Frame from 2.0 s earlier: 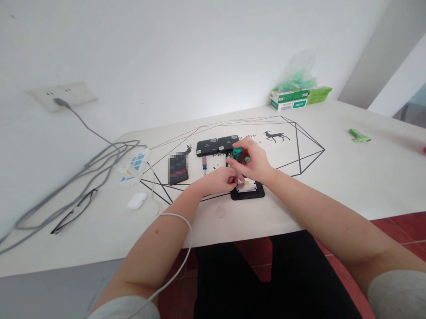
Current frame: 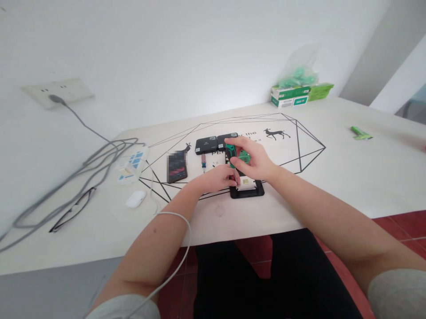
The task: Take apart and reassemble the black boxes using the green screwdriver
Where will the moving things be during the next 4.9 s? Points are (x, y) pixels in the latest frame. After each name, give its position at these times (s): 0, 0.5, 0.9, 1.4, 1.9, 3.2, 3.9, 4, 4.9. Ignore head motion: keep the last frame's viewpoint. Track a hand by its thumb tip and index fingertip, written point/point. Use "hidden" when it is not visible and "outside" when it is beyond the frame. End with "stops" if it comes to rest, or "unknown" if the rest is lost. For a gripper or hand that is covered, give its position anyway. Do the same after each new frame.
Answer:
left hand: (235, 184)/(238, 187) (235, 184)/(238, 185) (234, 183)/(238, 185) (232, 175)/(237, 179) (218, 163)/(222, 164) (211, 165)/(214, 165) (212, 163)/(214, 167) (213, 163)/(214, 166) (223, 160)/(224, 162)
right hand: (232, 158)/(224, 144) (230, 161)/(227, 145) (229, 162)/(231, 147) (231, 152)/(233, 143) (231, 150)/(234, 142) (230, 152)/(229, 144) (226, 158)/(234, 143) (227, 158)/(229, 143) (226, 157)/(234, 142)

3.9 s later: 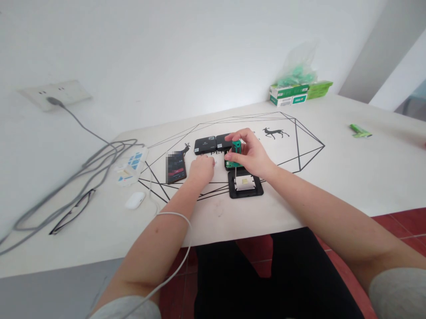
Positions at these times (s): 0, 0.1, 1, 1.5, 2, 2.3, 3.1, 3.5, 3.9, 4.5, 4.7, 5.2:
left hand: (211, 163)/(214, 167) (212, 163)/(214, 166) (222, 160)/(223, 162) (224, 160)/(225, 162) (225, 160)/(225, 165) (224, 160)/(226, 161) (224, 160)/(226, 162) (226, 164)/(227, 167) (230, 168)/(228, 168) (232, 169)/(229, 169) stops
right hand: (225, 158)/(232, 142) (225, 158)/(228, 143) (225, 157)/(233, 142) (230, 153)/(223, 145) (231, 150)/(225, 143) (225, 155)/(229, 144) (229, 154)/(226, 145) (226, 156)/(230, 146) (223, 159)/(238, 144) (229, 152)/(230, 144) (228, 152)/(232, 149) (233, 156)/(226, 137)

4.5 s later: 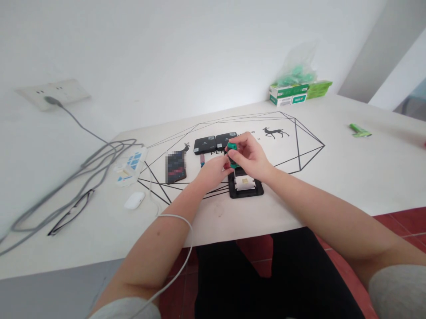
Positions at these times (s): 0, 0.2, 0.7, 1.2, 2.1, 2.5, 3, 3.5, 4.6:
green and black screwdriver: (233, 157) (241, 155) (236, 153) (247, 141) (252, 141) (249, 147) (252, 148) (255, 148) (250, 150)
left hand: (232, 169)/(229, 169) (232, 169)/(229, 170) (232, 170)/(229, 171) (236, 172)/(232, 172) (241, 170)/(239, 171) (250, 175)/(251, 178) (250, 174)/(254, 177) (248, 173)/(252, 178) (219, 157)/(222, 158)
right hand: (230, 152)/(230, 144) (228, 152)/(232, 149) (233, 155)/(226, 137) (240, 144)/(249, 125) (242, 144)/(252, 124) (247, 140)/(242, 136) (245, 142)/(248, 137) (245, 140)/(252, 138) (237, 145)/(245, 140)

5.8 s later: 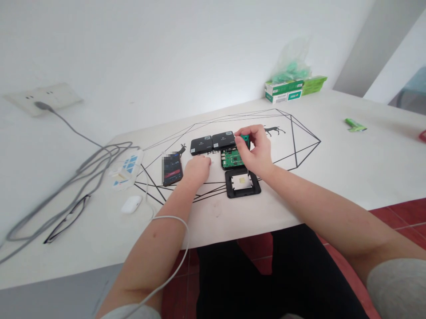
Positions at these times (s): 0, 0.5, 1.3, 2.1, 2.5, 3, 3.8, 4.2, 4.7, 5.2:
left hand: (206, 164)/(209, 166) (212, 160)/(210, 164) (212, 161)/(216, 162) (212, 162)/(220, 160) (215, 163)/(220, 163) (217, 165)/(222, 164) (218, 165)/(221, 165) (225, 166)/(221, 167) (228, 167)/(225, 168) (227, 168)/(230, 168)
right hand: (239, 138)/(240, 134) (243, 137)/(235, 138) (240, 138)/(235, 134) (236, 138)/(241, 136) (236, 139)/(239, 138) (243, 135)/(237, 137) (233, 140)/(240, 137) (239, 136)/(234, 135) (232, 141)/(237, 136) (241, 136)/(248, 126)

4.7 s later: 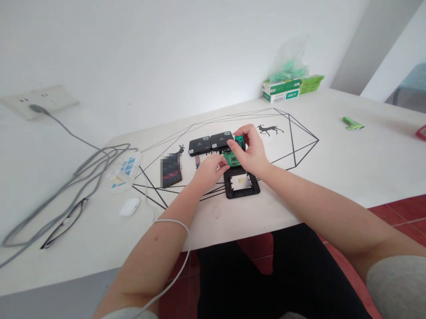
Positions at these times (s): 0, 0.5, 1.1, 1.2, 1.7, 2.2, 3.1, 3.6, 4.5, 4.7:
green and black screwdriver: (241, 147) (243, 141) (242, 142) (244, 140) (245, 140) (246, 146) (245, 150) (244, 153) (249, 160) (249, 162)
left hand: (227, 167)/(224, 168) (226, 168)/(229, 168) (229, 168)/(230, 168) (228, 168)/(230, 168) (229, 168)/(231, 166) (242, 177)/(244, 176) (247, 185)/(249, 184) (246, 185)/(251, 184) (248, 184)/(253, 182) (248, 183)/(250, 185)
right hand: (230, 141)/(235, 136) (239, 136)/(246, 126) (239, 137)/(246, 128) (240, 135)/(247, 127) (240, 135)/(248, 126) (245, 139)/(242, 135) (239, 145)/(240, 141) (236, 152)/(240, 147) (246, 143)/(245, 141) (249, 148)/(248, 144)

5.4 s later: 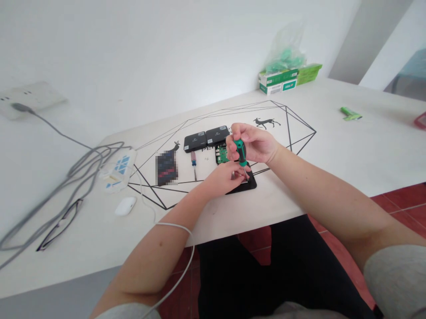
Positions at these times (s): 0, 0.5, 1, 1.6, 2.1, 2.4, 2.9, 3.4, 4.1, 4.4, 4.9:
green and black screwdriver: (242, 155) (244, 153) (239, 155) (238, 152) (240, 155) (238, 155) (239, 153) (238, 155) (237, 159) (241, 153) (235, 161)
left hand: (244, 176)/(247, 180) (244, 176)/(246, 180) (236, 168)/(241, 169) (220, 158)/(224, 158) (221, 160)/(225, 160) (222, 159)/(226, 161) (221, 160)/(227, 160) (222, 161)/(227, 162) (224, 162)/(226, 166) (224, 162)/(229, 163) (227, 166)/(229, 170)
right hand: (241, 138)/(239, 139) (239, 136)/(243, 135) (238, 141)/(237, 137) (236, 134)/(233, 137) (238, 138)/(238, 136) (237, 139)/(235, 139) (236, 137)/(238, 136) (235, 143)/(235, 137) (236, 144)/(232, 142) (233, 147)/(239, 137) (235, 145)/(230, 146)

